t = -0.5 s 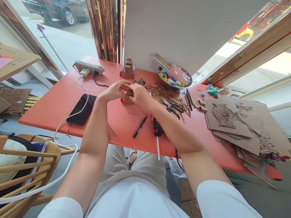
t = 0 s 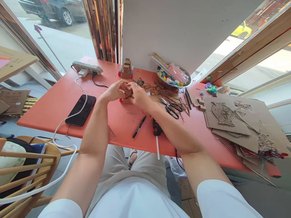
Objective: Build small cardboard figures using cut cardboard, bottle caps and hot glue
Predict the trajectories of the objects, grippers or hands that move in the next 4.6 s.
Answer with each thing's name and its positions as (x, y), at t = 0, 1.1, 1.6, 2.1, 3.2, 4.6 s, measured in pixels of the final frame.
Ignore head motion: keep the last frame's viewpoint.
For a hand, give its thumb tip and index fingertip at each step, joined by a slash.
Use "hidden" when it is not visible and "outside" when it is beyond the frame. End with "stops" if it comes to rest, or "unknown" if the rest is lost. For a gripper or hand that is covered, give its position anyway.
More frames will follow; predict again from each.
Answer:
small folded cardboard box piece: (128, 93) (145, 94) (161, 104) (161, 105) (160, 101) (157, 105)
flat cardboard sheet with white label: hidden (160, 102) (168, 110) (169, 110) (169, 101) (169, 101)
black-handled scissors: (170, 107) (170, 107) (170, 107) (170, 107) (166, 108) (160, 120)
left hand: (124, 97)/(128, 87) (148, 98)/(146, 91) (165, 106)/(159, 100) (166, 106)/(160, 101) (160, 106)/(157, 104) (153, 107)/(158, 111)
right hand: (126, 97)/(123, 87) (157, 108)/(154, 100) (159, 108)/(159, 103) (159, 108)/(158, 104) (174, 108)/(171, 106) (160, 131)/(165, 123)

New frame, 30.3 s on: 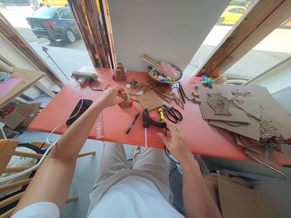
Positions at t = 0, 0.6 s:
left hand: (122, 99)/(123, 93) (125, 100)/(130, 93)

